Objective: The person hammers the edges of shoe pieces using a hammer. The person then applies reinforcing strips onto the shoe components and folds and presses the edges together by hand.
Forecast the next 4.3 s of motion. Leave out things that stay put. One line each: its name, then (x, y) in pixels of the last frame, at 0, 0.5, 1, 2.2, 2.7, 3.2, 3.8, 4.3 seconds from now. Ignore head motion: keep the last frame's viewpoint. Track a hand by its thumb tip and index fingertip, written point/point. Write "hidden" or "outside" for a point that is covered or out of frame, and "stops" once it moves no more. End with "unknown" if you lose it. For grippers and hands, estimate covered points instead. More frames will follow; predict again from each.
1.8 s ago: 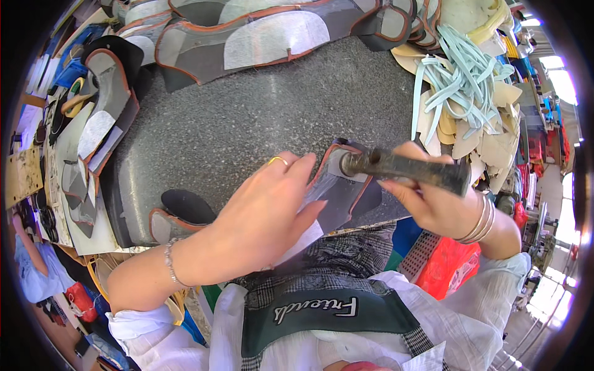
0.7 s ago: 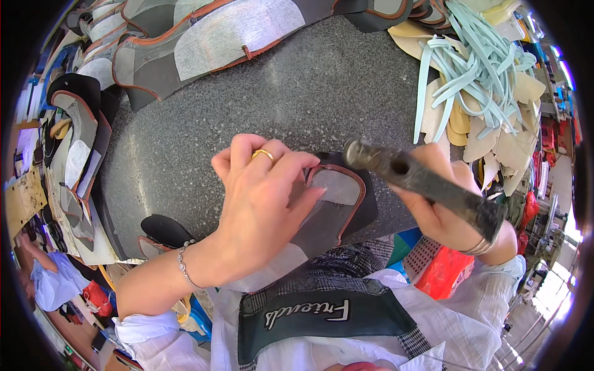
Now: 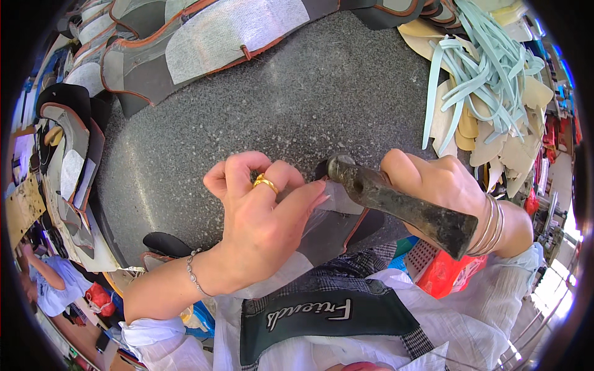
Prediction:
metal hammer: (399, 203) (386, 204) (395, 199) (372, 217) (371, 239) (365, 238) (399, 158) (406, 154)
grey shoe upper with orange trim: (278, 260) (280, 260) (278, 263) (281, 266) (279, 265) (276, 268) (283, 228) (292, 210)
left hand: (309, 201)/(317, 187) (307, 205)/(313, 187) (309, 204)/(311, 190) (302, 222)/(306, 205) (288, 237)/(303, 220) (264, 247)/(271, 241) (285, 159)/(286, 136) (260, 212)/(281, 185)
right hand: (380, 214)/(395, 176) (372, 200)/(381, 170) (380, 203)/(387, 171) (360, 197)/(375, 170) (360, 224)/(356, 199) (360, 247)/(353, 229) (380, 176)/(380, 159) (347, 185)/(341, 130)

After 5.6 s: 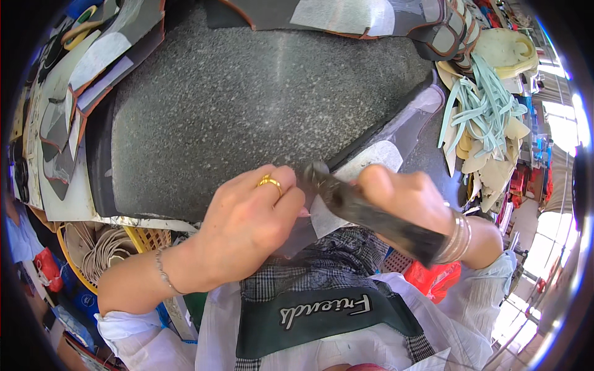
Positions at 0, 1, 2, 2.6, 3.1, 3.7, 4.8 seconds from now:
metal hammer: (373, 213) (346, 223) (496, 164) (475, 27) outside (444, 166) (438, 156)
grey shoe upper with orange trim: (353, 181) (348, 184) (355, 172) (90, 52) stops
grey shoe upper with orange trim: (342, 15) (342, 15) (342, 15) (342, 15) (425, 194) (341, 203) (343, 211)
left hand: (288, 213)/(299, 194) (232, 224)/(239, 202) (345, 210)/(395, 184) outside (396, 238)/(432, 215) (367, 186)/(387, 147) (363, 167)/(375, 154)
right hand: (355, 219)/(363, 188) (329, 234)/(330, 195) (468, 166)/(474, 148) (450, 22)/(447, 7) outside (433, 166)/(444, 157) (426, 151)/(431, 131)

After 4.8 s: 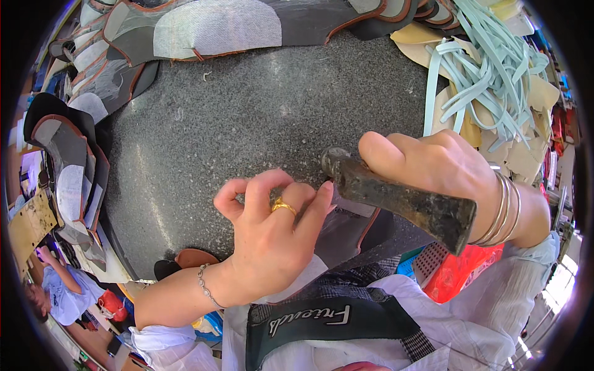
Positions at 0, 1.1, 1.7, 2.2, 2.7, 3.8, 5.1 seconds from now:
metal hammer: (399, 196) (387, 205) (377, 223) (389, 221) (382, 230) (378, 189) (296, 274)
grey shoe upper with orange trim: (297, 264) (294, 267) (298, 264) (293, 262) (290, 264) (295, 216) (271, 243)
left hand: (313, 216)/(317, 205) (306, 227)/(308, 211) (308, 235)/(314, 219) (289, 251)/(292, 237) (275, 257)/(276, 242) (256, 218)/(264, 207) (229, 283)/(221, 271)
right hand: (382, 191)/(383, 162) (372, 200)/(371, 173) (375, 218)/(354, 193) (375, 231)/(359, 204) (364, 240)/(359, 235) (342, 212)/(338, 180) (290, 275)/(271, 255)

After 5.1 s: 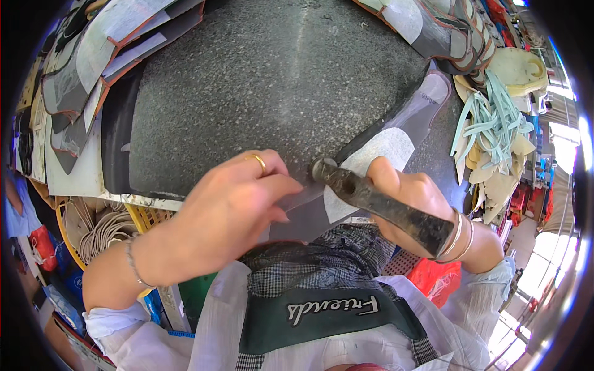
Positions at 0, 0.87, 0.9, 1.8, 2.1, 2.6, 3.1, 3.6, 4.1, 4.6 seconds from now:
metal hammer: (382, 204) (391, 214) (392, 215) (356, 192) (362, 190) (480, 155) (504, 137) (435, 6) (440, 26) (429, 20)
grey shoe upper with orange trim: (367, 170) (379, 162) (379, 161) (382, 156) (382, 154) (387, 169) outside outside stops
grey shoe upper with orange trim: (397, 13) (397, 13) (397, 13) (397, 13) (397, 13) (397, 13) (397, 13) (358, 6) (323, 63) (266, 218)
grey shoe upper with orange trim: hidden hidden hidden hidden hidden hidden hidden hidden (388, 73) (375, 64)
left hand: (280, 218)/(289, 195) (261, 192)/(272, 154) (257, 198)/(269, 156) (247, 223)/(258, 205) (250, 220)/(257, 204) (368, 196)/(397, 151) unknown
right hand: (365, 211)/(367, 181) (373, 221)/(381, 198) (373, 222)/(382, 198) (329, 209)/(334, 171) (354, 197)/(322, 164) (442, 160)/(446, 143) (480, 140)/(484, 127) (444, 20)/outside (420, 81)/(412, 59) (424, 45)/(421, 37)

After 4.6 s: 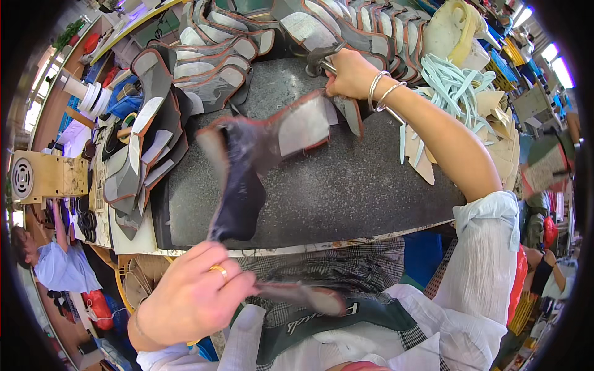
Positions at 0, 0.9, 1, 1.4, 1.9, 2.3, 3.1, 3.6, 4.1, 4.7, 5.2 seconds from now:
metal hammer: (327, 62) (410, 45) (410, 108) (407, 175) (406, 162) (407, 143) (384, 177) (370, 209) (446, 195) (380, 156) (380, 156)
grey shoe upper with orange trim: (227, 246) (313, 205) (316, 205) (317, 226) (311, 221) (312, 219) (311, 224) (312, 224) (339, 222) (325, 202) (326, 204)
grey shoe upper with orange trim: (299, 128) (304, 88) stops
left hand: (246, 293)/(245, 280) (342, 200)/(346, 183) (341, 188)/(337, 163) (345, 201)/(347, 177) (326, 197)/(343, 181) (323, 198)/(343, 181) (322, 210)/(327, 197) (309, 210)/(312, 201) (330, 192)/(330, 187) (299, 207)/(312, 190) (296, 217)/(310, 195)
right hand: (334, 86)/(331, 80) (378, 59)/(389, 70) (389, 134)/(396, 125) (392, 190)/(399, 175) (391, 174)/(391, 164) (393, 161)/(380, 147) (375, 188)/(363, 157) (366, 215)/(352, 199) (421, 203)/(428, 190) (366, 178)/(360, 151) (375, 171)/(371, 162)

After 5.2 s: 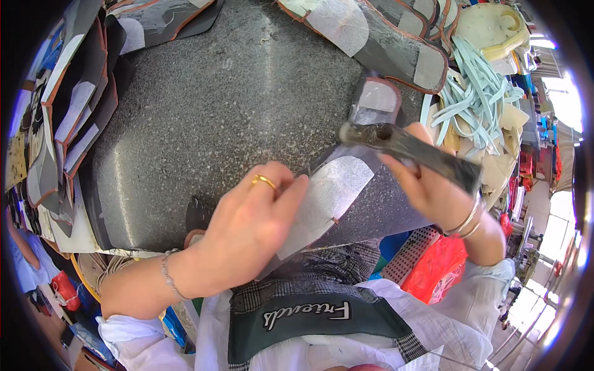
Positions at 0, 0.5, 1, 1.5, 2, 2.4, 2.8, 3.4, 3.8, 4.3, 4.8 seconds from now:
metal hammer: (410, 150) (358, 212) (355, 212) (355, 218) (317, 248) (306, 248) (250, 225) (473, 191) (508, 165) (514, 117) (454, 173)
grey shoe upper with orange trim: (323, 198) (314, 205) (307, 212) (306, 216) (305, 205) (304, 210) (322, 201) (313, 202) (56, 69) (40, 101) (40, 101)
grey shoe upper with orange trim: (329, 19) (329, 19) (329, 19) (329, 19) (329, 19) (329, 19) (329, 19) (329, 19) (329, 19) (311, 12) (252, 226)
left hand: (276, 210)/(301, 182) (275, 221)/(285, 202) (255, 244)/(231, 229) (241, 242)/(251, 220) (215, 239)/(230, 227) (207, 244)/(215, 221) (210, 257)/(210, 247) (311, 237)/(335, 202) unknown
right hand: (396, 165)/(397, 154) (341, 220)/(354, 192) (339, 220)/(346, 205) (337, 222)/(337, 205) (303, 252)/(303, 226) (291, 254)/(294, 228) (255, 239)/(241, 223) (434, 205)/(449, 179) (483, 170)/(487, 173) (481, 121)/(487, 128) (426, 186)/(434, 179)

